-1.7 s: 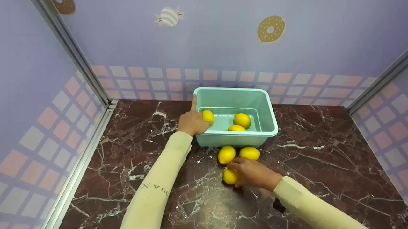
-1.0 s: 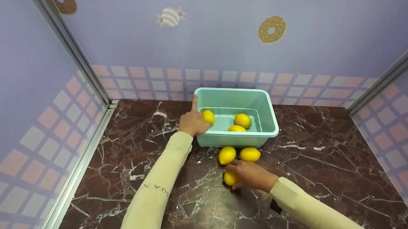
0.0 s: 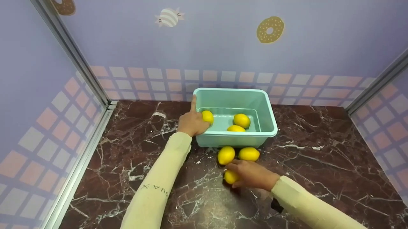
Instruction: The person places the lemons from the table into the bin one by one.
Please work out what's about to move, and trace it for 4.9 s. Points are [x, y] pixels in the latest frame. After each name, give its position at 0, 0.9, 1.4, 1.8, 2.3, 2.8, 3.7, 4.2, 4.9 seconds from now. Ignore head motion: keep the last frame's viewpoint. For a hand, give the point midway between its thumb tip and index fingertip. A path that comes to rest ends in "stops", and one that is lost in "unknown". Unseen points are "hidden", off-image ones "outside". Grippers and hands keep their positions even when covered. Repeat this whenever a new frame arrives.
yellow lemon: [231, 176] [234, 173] [235, 169] [235, 167] [235, 164] [235, 162] [236, 158] [236, 157] [236, 154]
right hand: [228, 176] [229, 171] [230, 168] [230, 166] [230, 163] [230, 160] [230, 157] [230, 155] [230, 153]

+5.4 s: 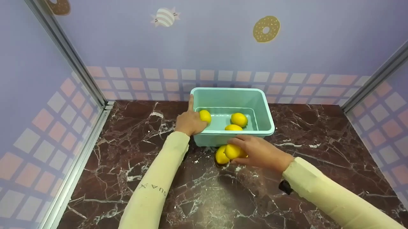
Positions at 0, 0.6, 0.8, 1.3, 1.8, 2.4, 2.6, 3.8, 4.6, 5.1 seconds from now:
yellow lemon: [233, 151] [233, 147] [233, 146] [233, 143] [233, 139] [233, 137] [233, 135] [232, 129] [233, 124] [234, 120]
right hand: [228, 149] [228, 146] [228, 145] [228, 143] [227, 138] [227, 135] [227, 134] [226, 128] [227, 122] [227, 119]

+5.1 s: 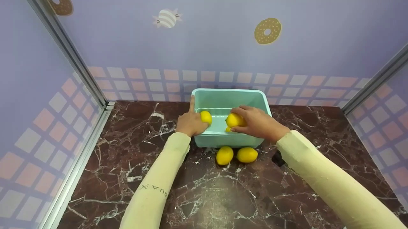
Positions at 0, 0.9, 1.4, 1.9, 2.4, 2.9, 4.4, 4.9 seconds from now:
yellow lemon: [235, 121] [236, 115] [235, 111] [233, 109] [237, 107] [235, 106] [211, 131] [211, 131]
right hand: [229, 120] [229, 113] [228, 110] [228, 108] [230, 105] [229, 103] [231, 106] [232, 109]

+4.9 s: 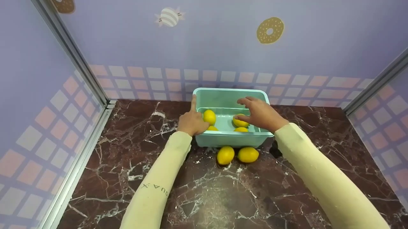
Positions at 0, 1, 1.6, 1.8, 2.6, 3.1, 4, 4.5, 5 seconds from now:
right hand: [234, 108] [233, 116] [230, 124] [230, 126] [227, 135] [226, 140] [224, 144] [223, 148] [223, 151]

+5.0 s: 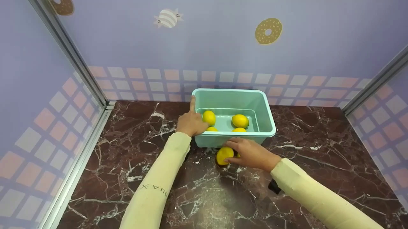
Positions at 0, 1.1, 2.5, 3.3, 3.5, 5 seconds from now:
yellow lemon: [225, 156] [224, 157] [221, 162] [221, 167] stops
right hand: [222, 151] [222, 154] [218, 158] [217, 165] stops

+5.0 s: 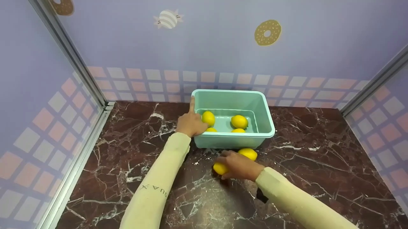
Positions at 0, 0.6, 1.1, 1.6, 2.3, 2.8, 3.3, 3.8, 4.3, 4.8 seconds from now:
yellow lemon: [221, 167] [223, 166] [223, 166] [223, 165] [224, 162] [224, 159] [224, 156] [224, 153] [225, 149] [226, 145]
right hand: [217, 168] [218, 166] [219, 165] [220, 165] [220, 162] [220, 159] [220, 155] [220, 152] [220, 149] [221, 145]

